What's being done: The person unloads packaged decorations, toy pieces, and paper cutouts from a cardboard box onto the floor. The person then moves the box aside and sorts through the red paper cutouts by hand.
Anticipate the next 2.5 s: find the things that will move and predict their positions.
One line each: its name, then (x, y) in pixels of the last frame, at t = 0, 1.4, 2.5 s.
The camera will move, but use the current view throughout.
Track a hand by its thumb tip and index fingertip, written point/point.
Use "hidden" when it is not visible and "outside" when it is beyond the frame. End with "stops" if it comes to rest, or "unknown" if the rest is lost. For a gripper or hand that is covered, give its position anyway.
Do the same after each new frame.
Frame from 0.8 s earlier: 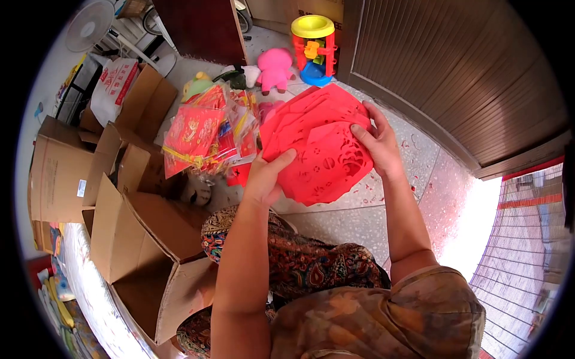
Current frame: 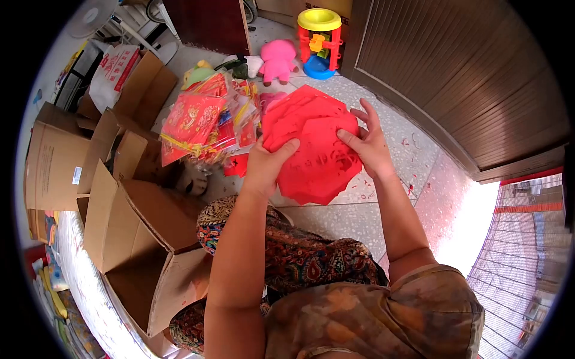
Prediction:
stack of red paper cutouts: (310, 144) (280, 123) (283, 117)
single red paper cutout: hidden (331, 161) (311, 126)
left hand: (297, 141)/(288, 125) (268, 128)/(260, 119) (275, 129)/(269, 116)
right hand: (341, 131)/(358, 106) (349, 147)/(343, 126) (333, 121)/(332, 104)

